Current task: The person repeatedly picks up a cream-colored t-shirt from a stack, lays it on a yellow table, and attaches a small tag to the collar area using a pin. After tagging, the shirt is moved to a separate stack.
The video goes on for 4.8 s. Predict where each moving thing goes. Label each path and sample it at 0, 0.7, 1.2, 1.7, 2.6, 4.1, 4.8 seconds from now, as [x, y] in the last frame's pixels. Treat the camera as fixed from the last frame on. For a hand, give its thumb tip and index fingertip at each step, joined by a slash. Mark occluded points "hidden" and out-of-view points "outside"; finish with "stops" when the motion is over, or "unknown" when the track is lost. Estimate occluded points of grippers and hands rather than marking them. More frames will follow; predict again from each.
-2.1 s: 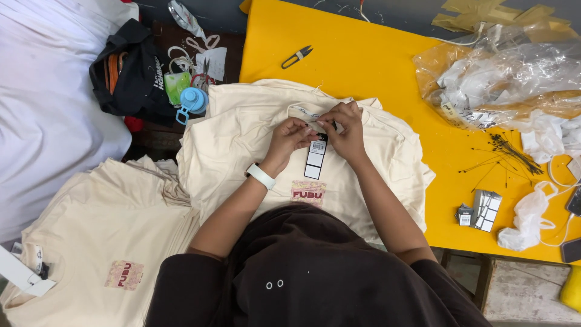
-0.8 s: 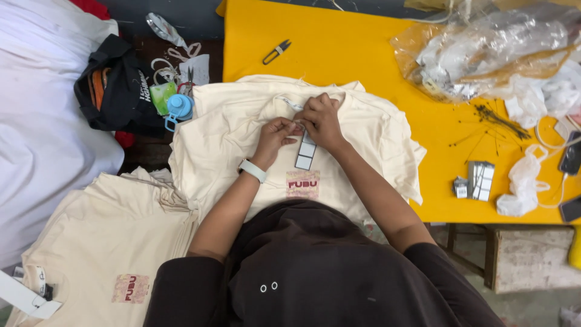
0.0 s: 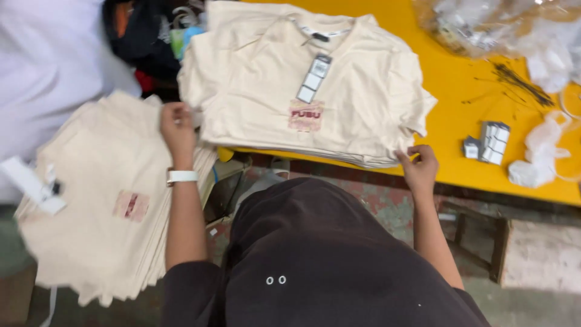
cream FUBU t-shirt: [307, 95] [311, 93] [270, 161] [211, 235] [241, 266] [125, 190] [115, 167]
cream FUBU t-shirt: hidden hidden [278, 114] [278, 114] [278, 114] [278, 114] [305, 93]
black and white hang tags: [314, 78] [317, 75] [283, 162] [244, 261] hidden [71, 205] [71, 205]
left hand: [186, 107]/[183, 102] [196, 113]/[192, 115] [99, 246]/[65, 258] outside outside [134, 264]/[127, 257] [278, 132]/[280, 124]
right hand: [405, 149]/[411, 150] [424, 128]/[425, 131] [458, 91]/[467, 78] [330, 117]/[324, 101] [282, 174]/[265, 165] [200, 186]/[189, 176] [352, 123]/[348, 111]

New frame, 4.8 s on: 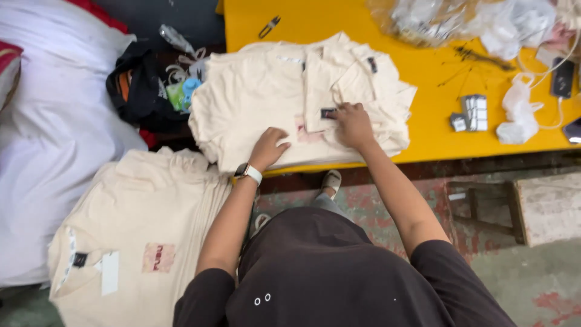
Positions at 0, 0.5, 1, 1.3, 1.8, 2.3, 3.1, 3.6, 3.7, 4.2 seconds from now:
black and white hang tags: hidden hidden hidden [490, 106] [490, 106] [476, 117] [439, 107] [431, 118] [434, 118] [468, 106]
thin black tag pin: hidden hidden hidden hidden hidden hidden hidden [484, 78] [487, 77] [491, 87]
left hand: [285, 146]/[285, 138] [352, 102]/[342, 90] [373, 91]/[365, 76] [427, 79]/[429, 67] [457, 114]/[448, 120] [442, 111]/[436, 114] [439, 99]/[435, 87] [435, 112]/[435, 103] [439, 111]/[440, 104] [472, 97]/[473, 96]
right hand: [347, 124]/[341, 114] [361, 129]/[359, 110] [387, 131]/[387, 119] [459, 122]/[469, 113] [466, 120]/[469, 123] [482, 111]/[490, 111] [494, 77]/[498, 71] [496, 83]/[498, 84] [498, 82]/[500, 82] [499, 85]/[493, 86]

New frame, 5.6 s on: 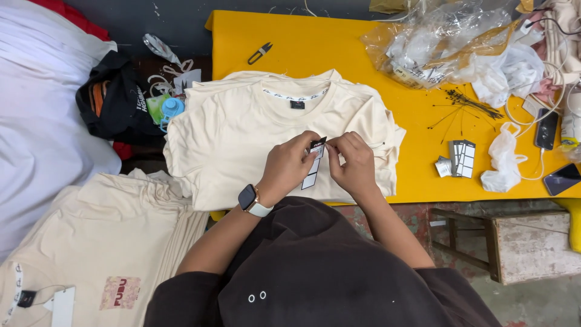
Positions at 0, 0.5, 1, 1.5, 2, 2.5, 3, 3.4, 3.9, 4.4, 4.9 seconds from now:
black and white hang tags: [313, 163] [309, 154] [306, 146] [304, 140] [304, 140] [311, 127] [299, 140] [295, 134] [297, 139] [302, 137] [302, 137]
thin black tag pin: [327, 143] hidden hidden hidden [321, 141] hidden hidden hidden hidden [288, 115] [288, 115]
left hand: [313, 154]/[318, 138] [299, 146]/[306, 138] [296, 147]/[304, 140] [294, 102]/[295, 101] [296, 103]/[295, 104] [316, 141]/[320, 141] [298, 119]/[301, 119] [281, 104]/[288, 107] [283, 109]/[288, 111] [270, 134]/[267, 116] [215, 202]/[200, 204]
right hand: [327, 143]/[326, 146] [312, 139]/[313, 127] [308, 118]/[304, 117] [313, 103]/[312, 97] [306, 106]/[305, 91] [305, 110]/[307, 99] [283, 96]/[283, 95] [286, 96]/[286, 97] [284, 100]/[284, 105] [326, 161]/[327, 145] [392, 192]/[402, 191]

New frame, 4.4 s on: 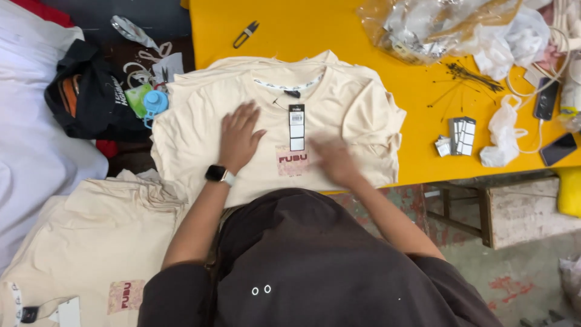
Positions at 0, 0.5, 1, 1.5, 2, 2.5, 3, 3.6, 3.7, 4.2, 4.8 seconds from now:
cream FUBU t-shirt: [286, 138] [291, 143] [302, 163] [257, 312] outside outside outside [183, 221] stops
cream FUBU t-shirt: hidden hidden hidden [285, 179] [285, 179] [285, 179] [285, 179] [285, 179] [285, 179] [298, 144] [282, 141]
black and white hang tags: [297, 127] [297, 127] [302, 136] [274, 207] [241, 291] outside outside outside outside hidden hidden
left hand: [264, 129]/[258, 109] [212, 203]/[196, 207] [186, 213]/[181, 213] outside outside outside outside [247, 195]/[251, 187] [245, 162]/[248, 148] [372, 131]/[380, 119] [447, 143]/[442, 146]
right hand: [324, 152]/[324, 135] [393, 178]/[403, 177] [423, 149]/[424, 149] [362, 145]/[355, 133] [290, 225]/[281, 230] [81, 232]/[85, 246] [175, 219]/[162, 223] [334, 186]/[337, 168] [360, 172]/[369, 154] [440, 161]/[451, 154] [460, 150]/[465, 151]

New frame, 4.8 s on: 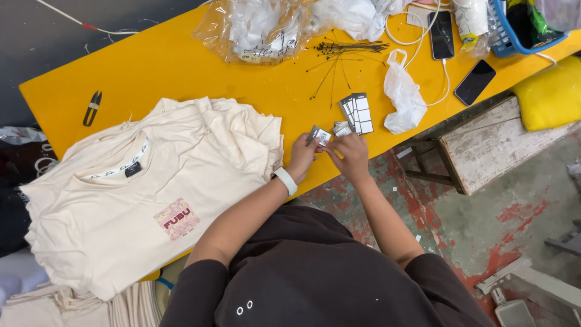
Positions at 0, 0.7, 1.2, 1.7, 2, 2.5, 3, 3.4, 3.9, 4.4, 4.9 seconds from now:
black and white hang tags: [361, 114] [369, 114] [301, 126] [295, 146] [315, 133] [316, 145] [280, 146] [262, 159] [213, 180] [141, 213] [185, 199]
thin black tag pin: hidden hidden hidden [336, 72] [335, 78] [336, 91] [302, 123] [259, 146] [188, 182] [166, 177] [150, 174]
left hand: [318, 138]/[320, 140] [314, 135]/[313, 134] [295, 114]/[293, 111] [296, 131]/[297, 121] [309, 130]/[317, 127] [310, 141]/[317, 134] [272, 133]/[272, 120] [245, 153]/[244, 143] [181, 194]/[178, 187] [136, 228]/[141, 224] [140, 199]/[130, 189]
right hand: [327, 144]/[333, 142] [368, 104]/[374, 102] [322, 95]/[324, 97] [342, 85]/[339, 85] [342, 94]/[338, 93] [332, 112]/[334, 110] [309, 122]/[307, 118] [261, 144]/[257, 145] [194, 183]/[192, 185] [156, 208]/[152, 206] [141, 158]/[140, 156]

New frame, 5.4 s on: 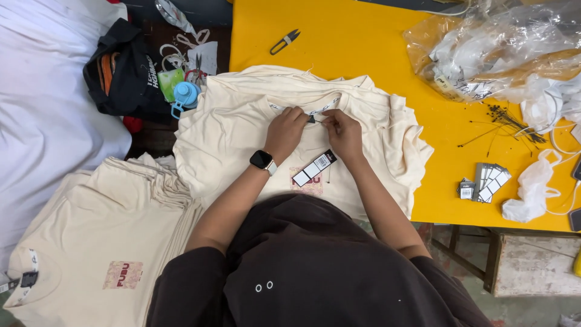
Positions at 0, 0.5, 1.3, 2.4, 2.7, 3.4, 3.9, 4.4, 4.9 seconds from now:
black and white hang tags: [314, 168] [314, 168] hidden [304, 153] [304, 153] [307, 158] [306, 155] [309, 159] [310, 159]
black thread snips: [284, 42] [284, 42] [284, 42] [284, 42] [284, 42] [284, 42] [288, 41] [276, 84] [292, 111]
left hand: [304, 120]/[307, 120] [305, 118]/[306, 121] [329, 161]/[332, 161] [296, 121]/[300, 119] [298, 122]/[301, 122] [301, 123]/[303, 127] [293, 43]/[283, 28] [283, 90]/[278, 86] [292, 116]/[289, 107]
right hand: [325, 124]/[322, 114] [317, 125]/[314, 112] [294, 114]/[294, 111] [304, 115]/[304, 117] [303, 118]/[303, 120] [304, 120]/[302, 118] [301, 113]/[298, 112] [298, 112]/[298, 113] [301, 107]/[307, 109]

